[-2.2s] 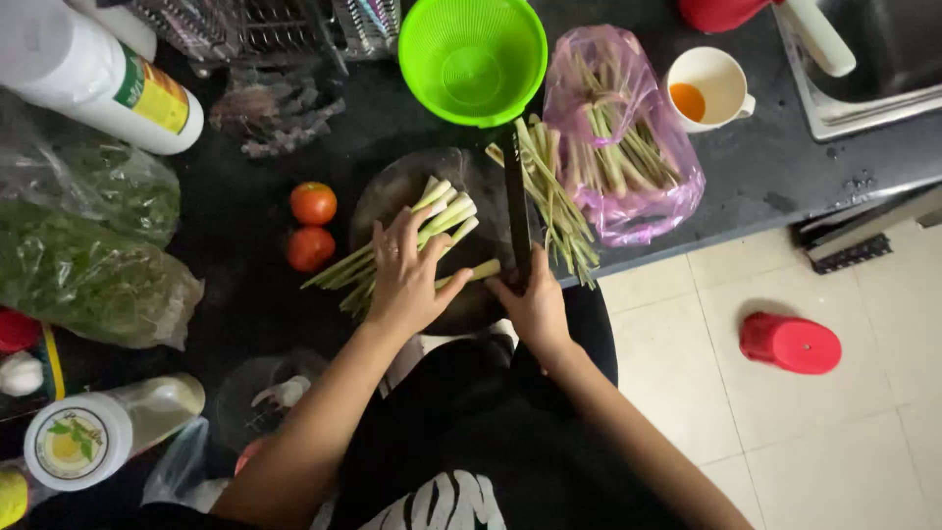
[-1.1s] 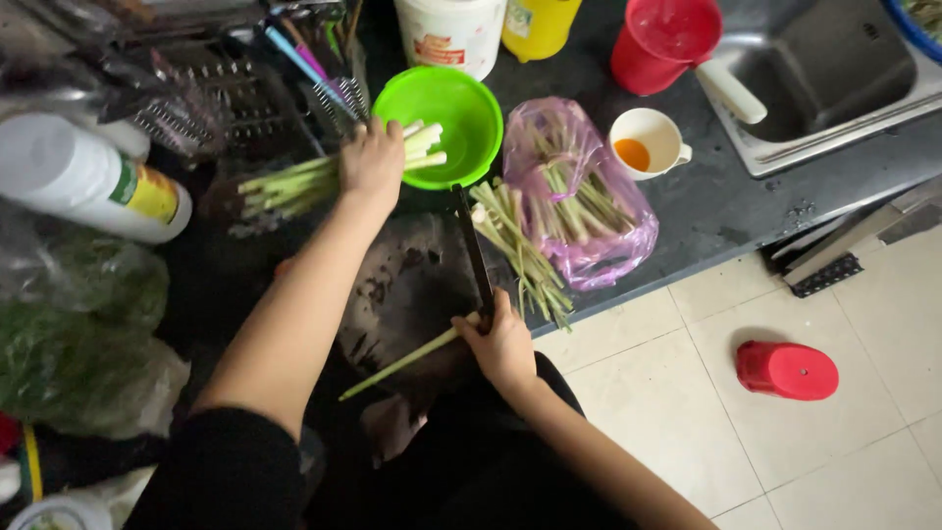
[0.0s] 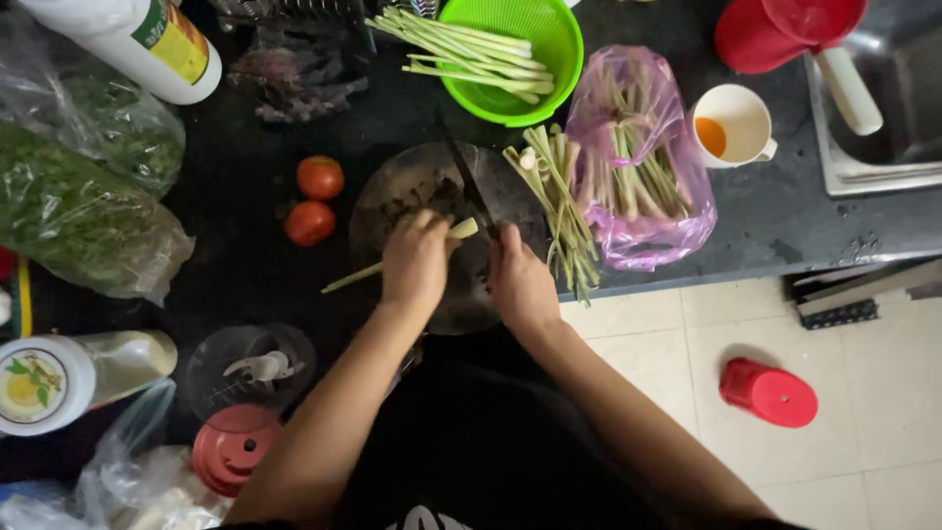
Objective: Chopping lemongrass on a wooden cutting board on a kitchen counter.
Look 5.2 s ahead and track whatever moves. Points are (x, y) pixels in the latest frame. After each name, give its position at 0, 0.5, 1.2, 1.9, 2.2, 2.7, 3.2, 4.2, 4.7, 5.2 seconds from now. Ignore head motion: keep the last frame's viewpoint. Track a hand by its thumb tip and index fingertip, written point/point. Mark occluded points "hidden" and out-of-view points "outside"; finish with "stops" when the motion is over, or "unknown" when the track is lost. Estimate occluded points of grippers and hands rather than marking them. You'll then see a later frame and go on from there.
large dark knife: (473, 191) (466, 231) (474, 234) (465, 231) (469, 238) (452, 213) (461, 231) (443, 212) (455, 233) (472, 227)
single lemongrass stalk: (400, 259) (396, 247) (405, 239) stops
left hand: (452, 238)/(447, 220) (445, 220)/(440, 229) (443, 228)/(439, 231) (445, 228)/(441, 234) (437, 231)/(434, 232) stops
right hand: (495, 243)/(507, 234) (488, 281)/(494, 251) (495, 287)/(499, 267) (483, 275)/(483, 251) (497, 302)/(497, 273) (479, 273)/(481, 258) (488, 287)/(489, 267) (471, 275)/(471, 252) (476, 295)/(480, 271) (490, 268)/(496, 259)

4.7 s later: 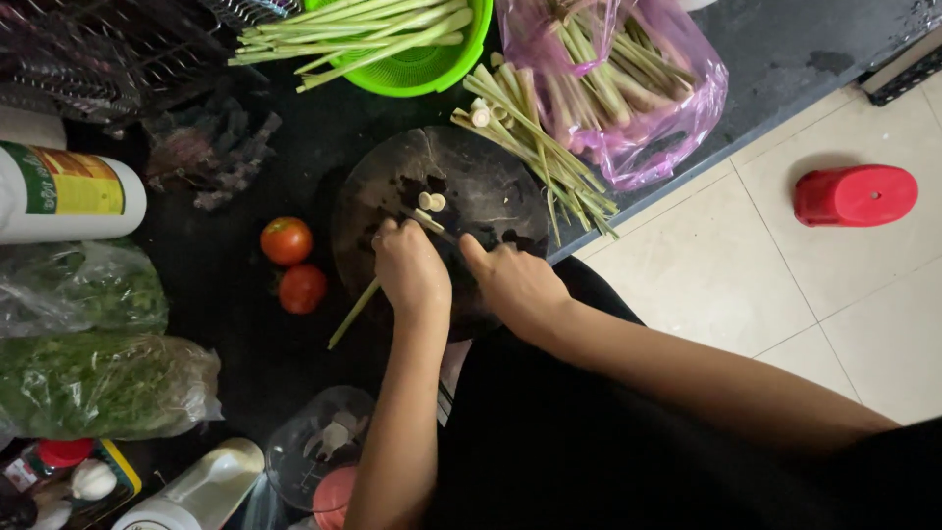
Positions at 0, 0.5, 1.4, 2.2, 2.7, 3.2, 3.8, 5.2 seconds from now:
large dark knife: (436, 228) (450, 214) (416, 215) (426, 219) (452, 236) (444, 233) (452, 241) (451, 230)
right hand: (486, 280)/(479, 253) (487, 246)/(490, 234) (480, 260)/(467, 239) (475, 256)/(464, 237) (500, 276)/(494, 255) (495, 278)/(483, 246) (504, 280)/(496, 260) (502, 274)/(492, 249)

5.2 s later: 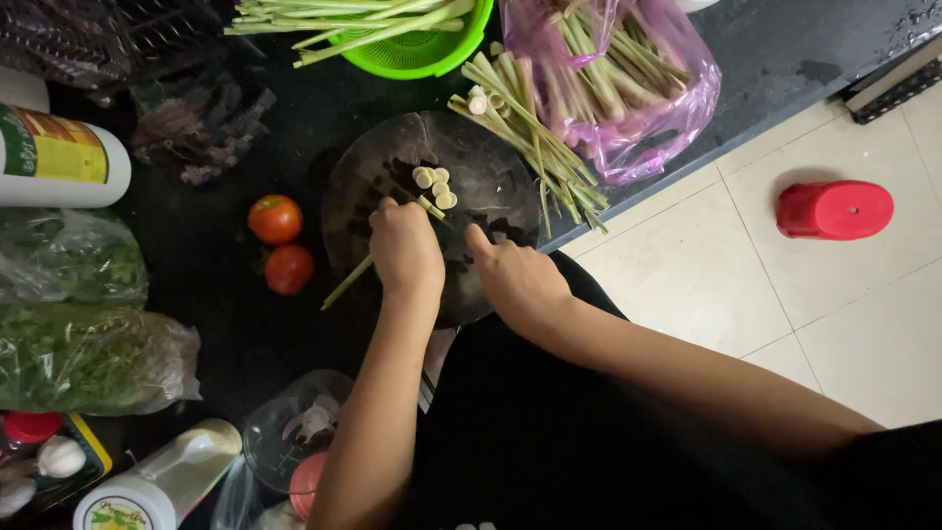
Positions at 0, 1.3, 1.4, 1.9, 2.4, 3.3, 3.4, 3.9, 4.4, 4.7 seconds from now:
large dark knife: (443, 221) (440, 216) (436, 215) (426, 211) (436, 204) (424, 201) (429, 202) (426, 218) (427, 204) (451, 219)
right hand: (492, 267)/(484, 241) (487, 257)/(479, 234) (480, 253)/(471, 227) (474, 251)/(468, 231) (476, 237)/(483, 227) (466, 243)/(454, 209) (471, 246)/(472, 227) (472, 258)/(465, 239) (470, 240)/(465, 209) (479, 249)/(489, 234)

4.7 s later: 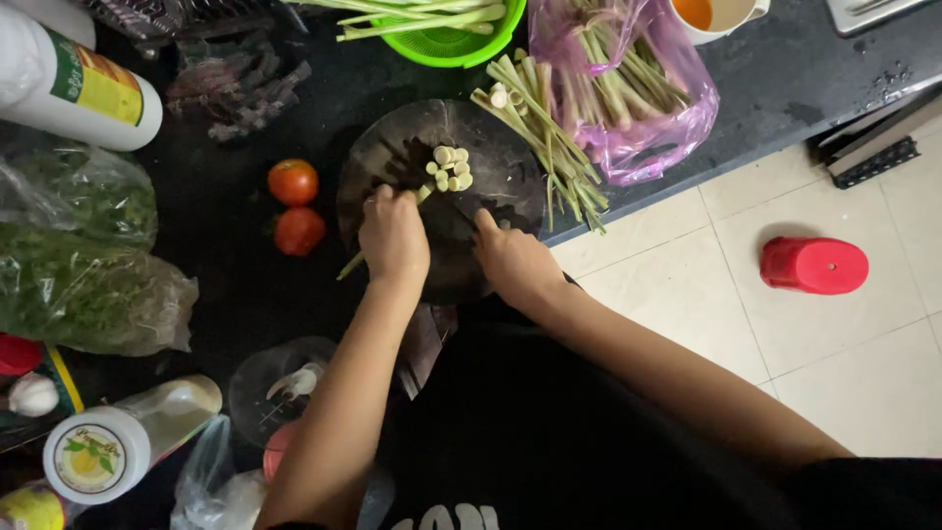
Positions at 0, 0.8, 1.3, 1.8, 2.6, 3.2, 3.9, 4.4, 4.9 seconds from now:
large dark knife: (453, 206) (432, 196) (441, 203) (432, 198) (424, 196) (431, 194) (415, 185) (438, 186) (585, 138)
single lemongrass stalk: (383, 236) (383, 240) (380, 238) (383, 242) (381, 241) (386, 230) (383, 234) (352, 221) (503, 103)
left hand: (404, 206)/(408, 208) (409, 200)/(409, 204) (409, 199)/(413, 203) (403, 201)/(405, 203) (400, 200)/(403, 204) (397, 202)/(401, 202) (397, 194)/(398, 197) (387, 202)/(368, 199) (492, 69)/(487, 78)
right hand: (477, 238)/(487, 225) (473, 234)/(466, 213) (468, 239)/(473, 226) (471, 235)/(465, 216) (465, 230)/(464, 218) (471, 231)/(480, 218) (457, 217)/(457, 205) (472, 221)/(484, 210) (575, 174)/(580, 180)

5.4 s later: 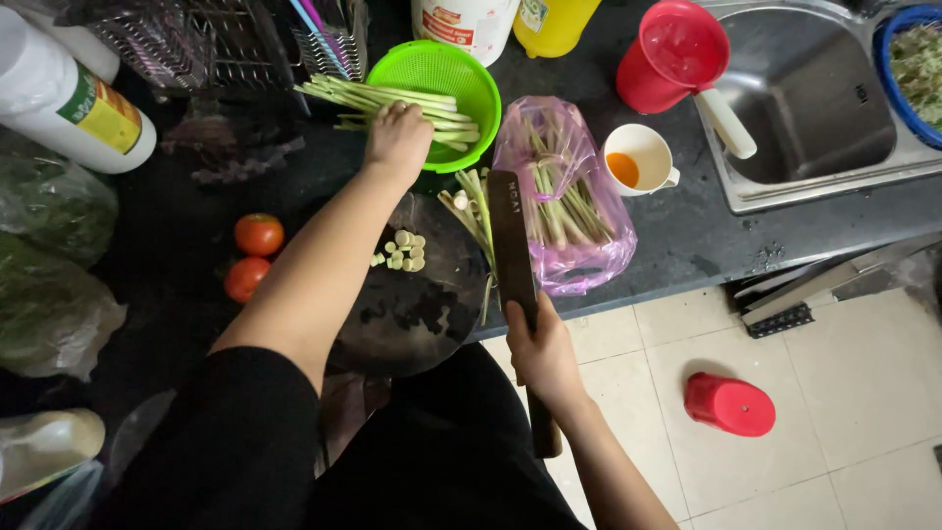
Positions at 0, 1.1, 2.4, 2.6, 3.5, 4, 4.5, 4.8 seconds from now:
large dark knife: (517, 280) (406, 323) (402, 319) (402, 316) (383, 299) (390, 317) (365, 287) (383, 309)
single lemongrass stalk: hidden (357, 159) (316, 349) (315, 349) (310, 343) (308, 348) stops
left hand: (410, 141)/(411, 141) (329, 174)/(331, 162) (367, 311)/(366, 315) (368, 312)/(366, 317) (365, 307)/(361, 310) (363, 315)/(360, 315) (372, 313)/(367, 317) (365, 317)/(366, 316)
right hand: (510, 306)/(510, 307) (431, 349)/(441, 333) (418, 352)/(427, 336) (425, 352)/(429, 339) (407, 344)/(411, 325) (426, 367)/(423, 339) (400, 337)/(400, 326) (409, 348)/(409, 334)

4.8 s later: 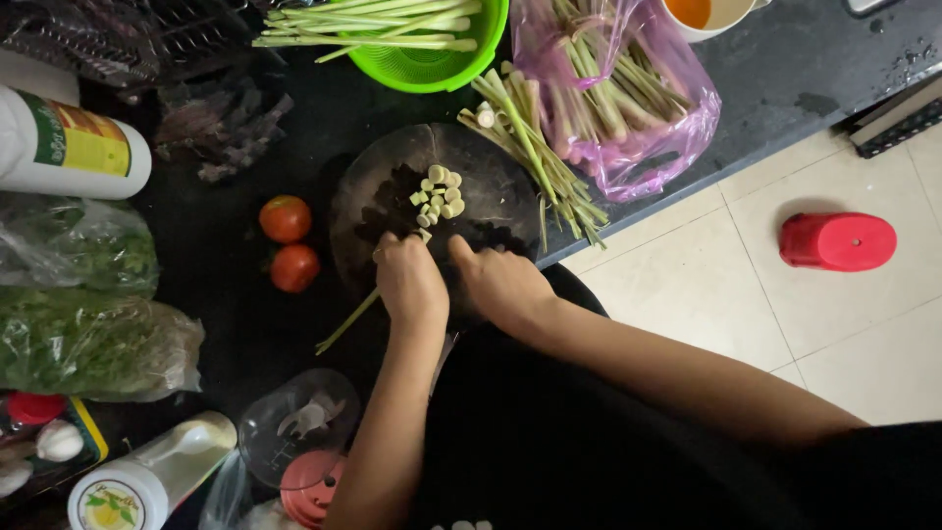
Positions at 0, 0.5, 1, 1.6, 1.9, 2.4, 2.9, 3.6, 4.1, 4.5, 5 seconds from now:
large dark knife: (431, 237) (404, 222) (438, 223) (428, 225) (421, 218) (423, 234) (426, 226) (439, 221) (423, 203) (422, 214) (415, 214)
single lemongrass stalk: (372, 297) (373, 296) (369, 282) (370, 280) (371, 284) (371, 286) (370, 288) (382, 273) (385, 276) (383, 280) (390, 281)
right hand: (470, 270)/(466, 256) (461, 264)/(457, 252) (464, 256)/(474, 246) (474, 264)/(470, 249) (466, 253)/(462, 236) (465, 264)/(459, 248) (468, 254)/(465, 239) (473, 251)/(483, 240) (458, 231)/(460, 208) (467, 250)/(468, 223) (462, 248)/(465, 229)

